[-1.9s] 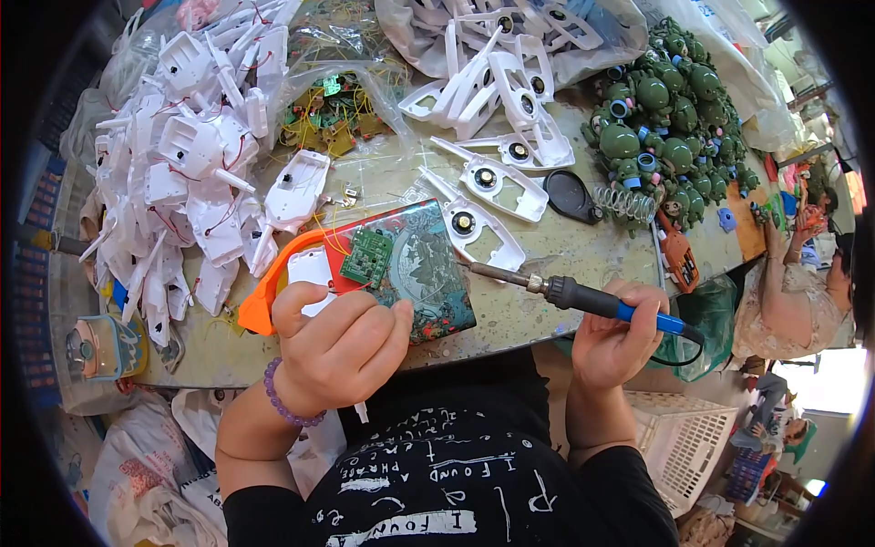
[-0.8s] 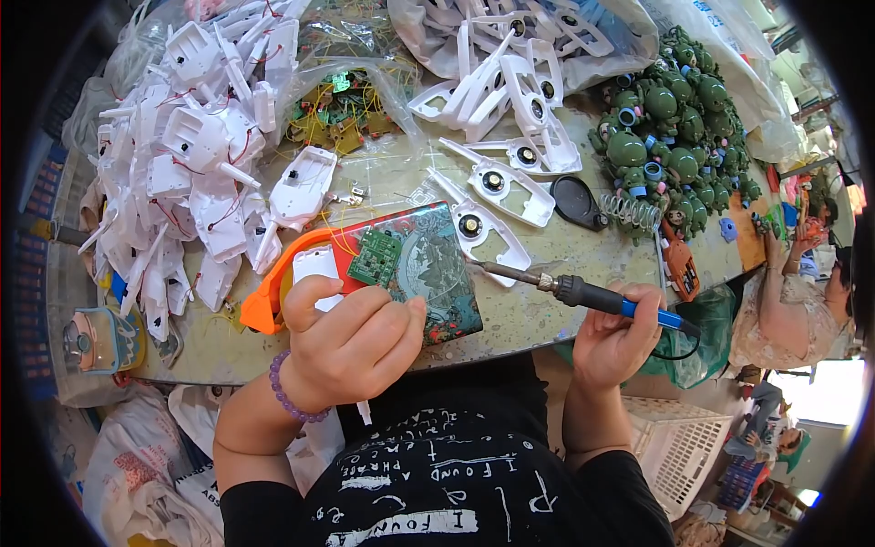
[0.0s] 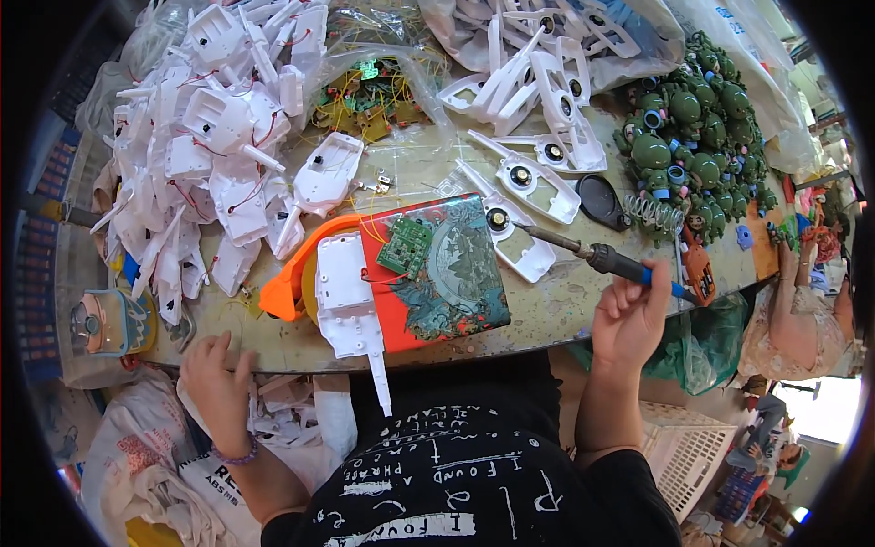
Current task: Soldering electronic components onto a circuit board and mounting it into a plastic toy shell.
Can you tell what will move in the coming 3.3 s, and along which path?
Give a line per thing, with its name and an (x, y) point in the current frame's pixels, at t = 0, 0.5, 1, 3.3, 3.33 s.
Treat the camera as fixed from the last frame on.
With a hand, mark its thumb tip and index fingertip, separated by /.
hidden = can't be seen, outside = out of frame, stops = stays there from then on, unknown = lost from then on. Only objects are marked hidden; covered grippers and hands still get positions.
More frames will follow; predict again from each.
blue and black soldering iron: (612, 261) (595, 271) (552, 291) (519, 343) (519, 343)
left hand: (230, 349)/(222, 341) (371, 304)/(375, 289) (392, 290)/(395, 276) stops
right hand: (669, 266)/(650, 262) (645, 261)/(623, 260) (623, 287)/(598, 286) (536, 389)/(554, 365) (536, 390)/(554, 366)

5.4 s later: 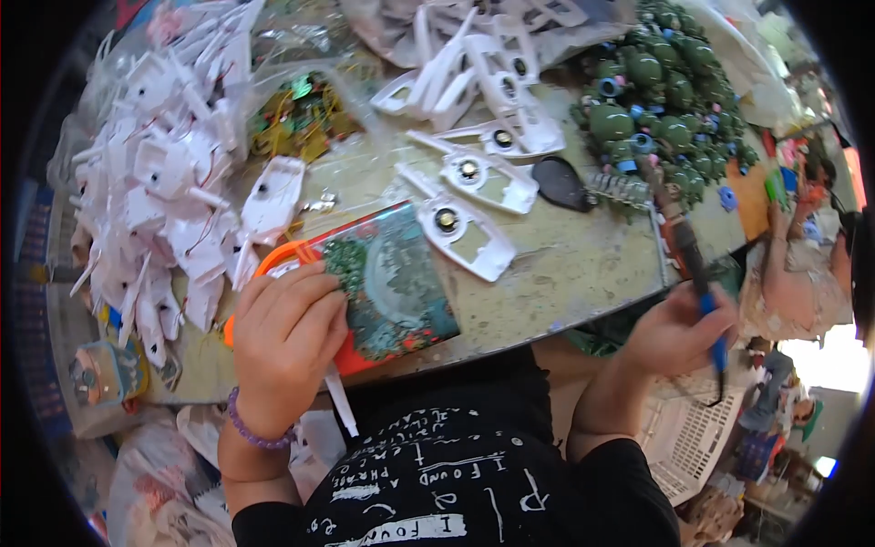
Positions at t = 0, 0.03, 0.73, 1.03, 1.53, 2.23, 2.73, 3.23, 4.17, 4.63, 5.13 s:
blue and black soldering iron: (690, 260) (718, 250) (670, 210) (661, 205) (661, 205) (661, 205) (661, 205) (661, 205) (661, 205) (664, 206) (648, 350)
green circuit board with yellow wires: (343, 264) (343, 264) (355, 260) (359, 255) (230, 255) hidden hidden (294, 303) hidden hidden hidden
white toy front shell with speaker: (459, 230) (459, 230) (459, 230) (459, 230) (461, 225) (402, 287) (368, 284) (381, 255) (396, 304) stops
left hand: (338, 310)/(337, 294) (336, 310)/(335, 295) (290, 268)/(291, 248) (313, 236)/(311, 232) (201, 264)/(207, 244) (313, 301)/(308, 276) (344, 311)/(335, 296) (284, 295)/(273, 286) (365, 302)/(360, 299) stops
right hand: (715, 318)/(712, 297) (738, 301)/(735, 287) (660, 202)/(663, 209) (472, 286)/(473, 278) (462, 254)/(475, 229) (445, 265)/(436, 264) (375, 308)/(366, 288) (422, 330)/(399, 292) (603, 248)/(608, 234) (681, 205)/(685, 195) (721, 403)/(708, 370)

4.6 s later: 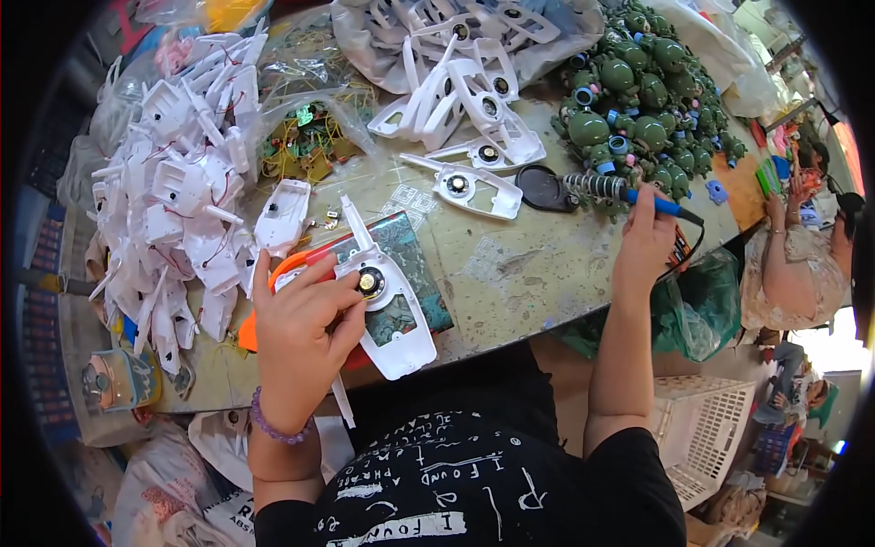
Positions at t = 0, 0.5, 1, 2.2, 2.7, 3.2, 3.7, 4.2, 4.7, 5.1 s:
blue and black soldering iron: (634, 196) (625, 325) (473, 344) (450, 349) (480, 342) (512, 322) (510, 315) (480, 332) (471, 339) (467, 344)
left hand: (353, 305)/(350, 300) (359, 303)/(354, 297) (357, 304)/(356, 304) (358, 308)/(356, 308) (357, 307)/(354, 309) (355, 310)/(356, 299) (356, 309)/(352, 298) (362, 311)/(357, 309) (363, 314)/(360, 314) (364, 318)/(361, 318)
right hand: (649, 191)/(654, 182) (705, 363)/(686, 334) (544, 421)/(541, 359) (510, 431)/(512, 374) (543, 419)/(549, 364) (572, 380)/(578, 335) (583, 372)/(580, 335) (554, 402)/(549, 352) (547, 415)/(539, 361) (539, 419)/(535, 367)

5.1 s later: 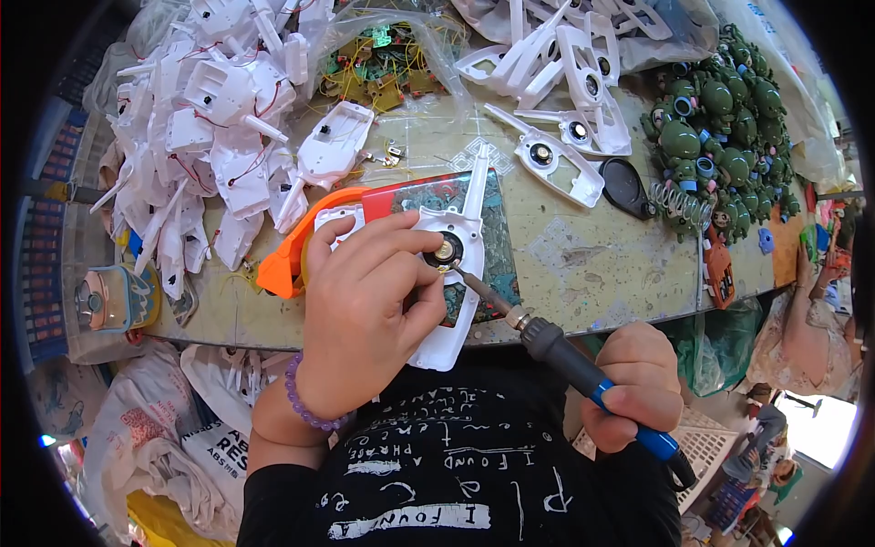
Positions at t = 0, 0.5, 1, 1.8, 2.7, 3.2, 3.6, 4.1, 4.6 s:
blue and black soldering iron: (566, 358) (666, 319) (767, 270) (716, 241) stops
green circuit board with yellow wires: hidden hidden hidden (366, 263) (361, 285) hidden hidden hidden hidden
white toy back shell with antenna: (339, 222) (339, 222) (339, 222) (339, 222) (339, 222) (340, 268) (359, 253) (260, 391) hidden
white toy front shell with speaker: (448, 280) (459, 279) (438, 272) (440, 268) (374, 272) (341, 261) (353, 261) (261, 386) hidden
left hand: (422, 282)/(421, 283) (435, 282)/(431, 283) (422, 276)/(415, 274) (326, 307)/(324, 285) (360, 314)/(332, 261) (319, 339)/(276, 282) (388, 326)/(405, 354) (267, 392)/(292, 392) (109, 296)/(78, 318)
right hand: (605, 449)/(613, 391) (694, 401)/(700, 363) (800, 289)/(790, 283) (504, 174)/(525, 132) (270, 142)/(300, 109) (375, 384)/(355, 378) (406, 437)/(397, 406) (450, 412)/(438, 394) (452, 397)/(444, 385)

